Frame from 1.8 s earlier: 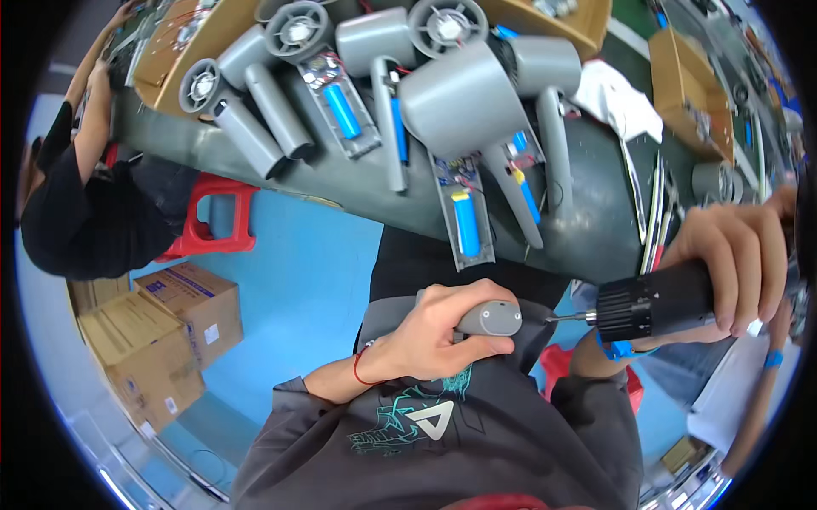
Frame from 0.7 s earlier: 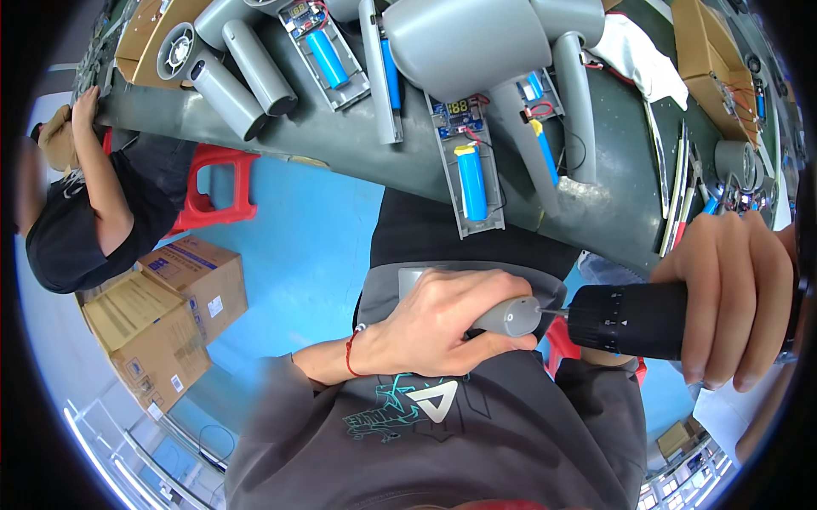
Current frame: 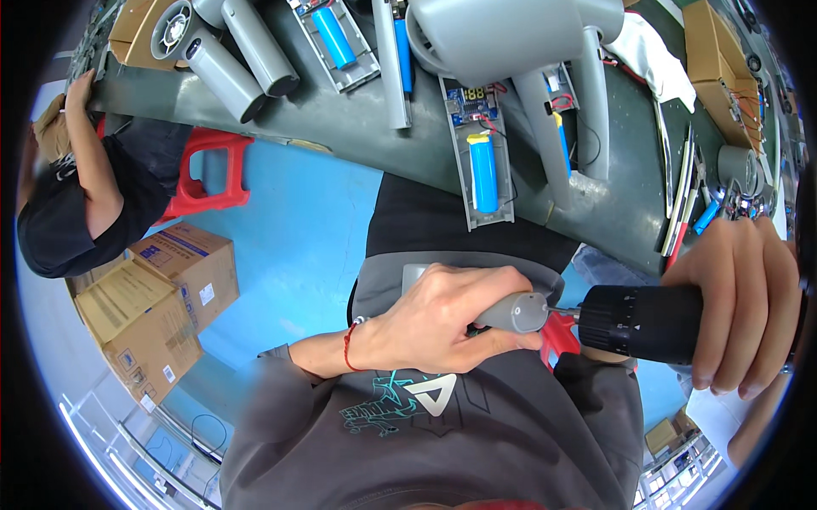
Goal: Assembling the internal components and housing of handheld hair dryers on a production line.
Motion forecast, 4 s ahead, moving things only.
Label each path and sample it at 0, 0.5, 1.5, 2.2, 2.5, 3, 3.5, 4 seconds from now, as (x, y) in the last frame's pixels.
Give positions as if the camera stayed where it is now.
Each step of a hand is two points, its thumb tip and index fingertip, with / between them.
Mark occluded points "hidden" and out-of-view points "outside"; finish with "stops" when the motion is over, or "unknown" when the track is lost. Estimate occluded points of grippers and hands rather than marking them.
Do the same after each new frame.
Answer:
gray handheld hair dryer: (508, 311) (517, 322) (517, 327) (505, 314) (507, 319) (444, 251) (480, 246) (494, 273)
black corded electric screwdriver: (686, 324) (686, 314) (680, 309) (700, 294) (716, 316) (701, 301) (663, 274) (696, 192)
left hand: (529, 348)/(522, 302) (530, 355)/(548, 294) (530, 359)/(532, 318) (534, 333)/(547, 294) (543, 324)/(547, 315) (475, 270)/(482, 221) (492, 261)/(502, 242) (517, 280)/(528, 261)
right hand: (779, 322)/(756, 333) (778, 313)/(755, 323) (776, 299)/(757, 306) (778, 285)/(780, 264) (779, 313)/(778, 293) (732, 313)/(683, 249) (684, 280)/(635, 228) (724, 159)/(675, 129)

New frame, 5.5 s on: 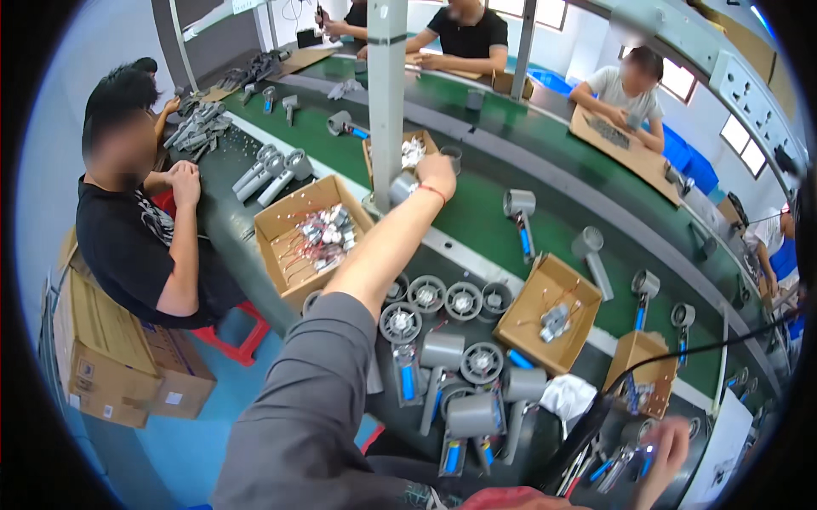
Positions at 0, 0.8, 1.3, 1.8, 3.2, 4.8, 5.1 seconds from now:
gray handheld hair dryer: (411, 182) (428, 174) (432, 226) (416, 229) (309, 371) (252, 359) (241, 371)
cardboard box of wired motors: (314, 238) (314, 238) (314, 238) (314, 238) (302, 237) (247, 224) (276, 231)
left hand: (442, 170)/(442, 171) (491, 188)/(490, 187) (483, 231)/(483, 226) (463, 236)/(463, 228) (336, 366)/(323, 355) (246, 334)/(228, 298) (229, 351)/(220, 275)
right hand: (672, 428)/(667, 422) (661, 469)/(656, 462) (632, 474)/(627, 465) (621, 464)/(615, 459) (335, 270)/(342, 252) (311, 273)/(319, 254) (386, 337)/(416, 308)

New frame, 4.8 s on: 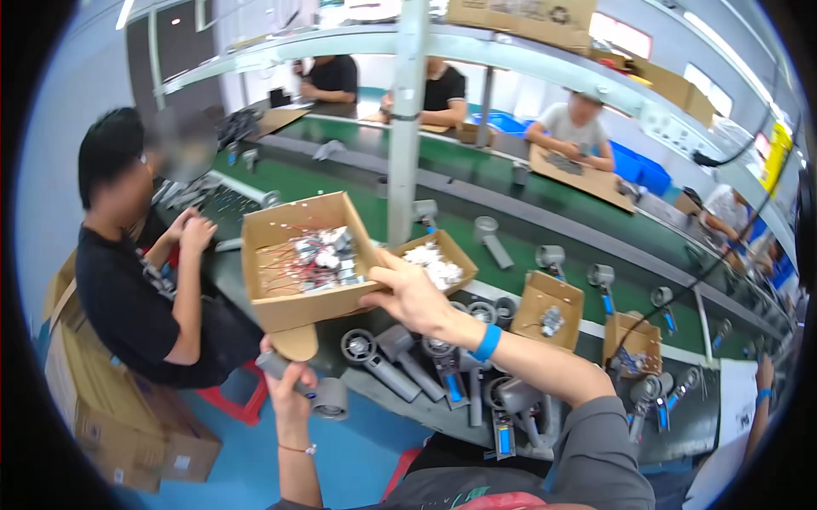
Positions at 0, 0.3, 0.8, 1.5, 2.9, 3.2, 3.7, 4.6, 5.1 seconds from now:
gray handheld hair dryer: (306, 386) (320, 389) (572, 465) (798, 223) (325, 328) (319, 355) (364, 376) (371, 383) (388, 428)
cardboard box of wired motors: (310, 259) (402, 252) (721, 419) hidden hidden hidden hidden hidden hidden
cardboard box of white plastic parts: (434, 265) (434, 265) (434, 265) (434, 265) (434, 265) (434, 265) (422, 275) (364, 295) (364, 295)
left hand: (302, 361)/(276, 330) (312, 369)/(290, 303) (586, 504)/(660, 397) unknown
right hand: (371, 299)/(379, 282) (477, 320)/(497, 296) unknown

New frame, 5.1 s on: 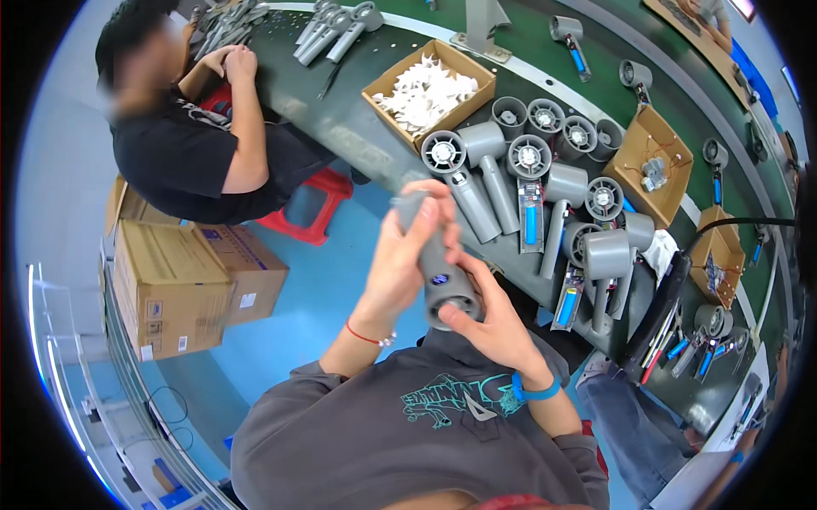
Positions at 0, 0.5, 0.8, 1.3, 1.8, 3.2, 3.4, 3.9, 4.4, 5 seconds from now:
gray handheld hair dryer: (439, 268) (546, 330) (551, 338) (525, 339) (525, 338) (542, 309) (542, 325) (530, 339) (556, 343) (532, 337)
pair of gray handheld hair dryers: (472, 177) (472, 177) (472, 177) (472, 177) (472, 177) (472, 177) (472, 177) (460, 166) (463, 169) (453, 155)
left hand: (431, 200)/(443, 190) (560, 357)/(578, 305) (570, 369)/(585, 314) (519, 300)/(563, 308) (516, 277)/(560, 290) (483, 187)/(437, 191) (492, 187)/(431, 174) (490, 189)/(461, 168) (489, 189)/(475, 165) (456, 184)/(434, 153)
right hand: (443, 312)/(456, 259) (504, 365)/(524, 318) (506, 368)/(525, 326) (518, 367)/(521, 323) (515, 363)/(508, 331) (566, 305)/(516, 329) (542, 347)/(514, 327) (522, 359)/(507, 333) (545, 367)/(542, 322) (522, 354)/(505, 335)

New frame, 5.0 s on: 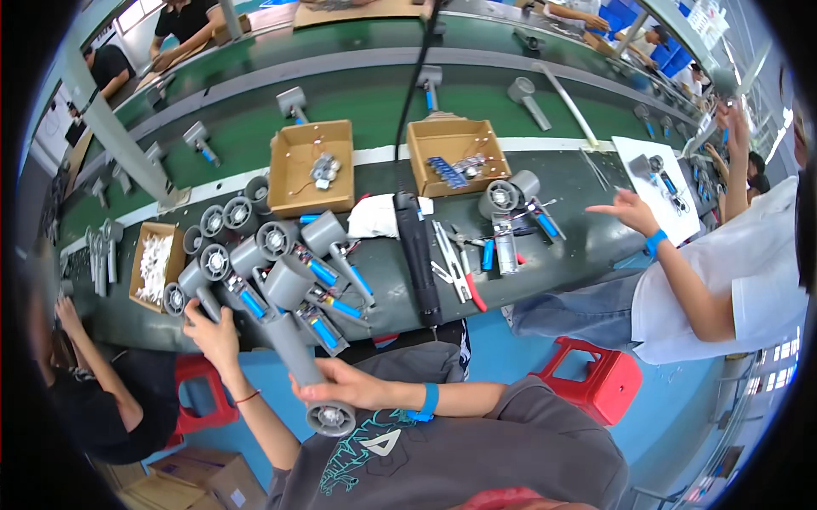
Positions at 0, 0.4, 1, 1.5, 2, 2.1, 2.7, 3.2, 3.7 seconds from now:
gray handheld hair dryer: (309, 376) (329, 367) (408, 323) (445, 312) (560, 267) (601, 238) outside outside outside
pair of gray handheld hair dryers: (194, 296) (189, 301) (176, 324) (258, 277) (529, 166) (601, 109) hidden hidden outside
left hand: (220, 309)/(193, 300) (215, 307)/(192, 307) (214, 346)/(190, 338) (314, 325)/(281, 296) (499, 252)/(506, 191) (563, 206)/(566, 144) outside outside outside
right hand: (303, 394)/(294, 388) (325, 385)/(309, 380) (424, 310)/(404, 334) (481, 305)/(435, 318) (562, 302)/(534, 260) (615, 259)/(585, 224) outside outside outside

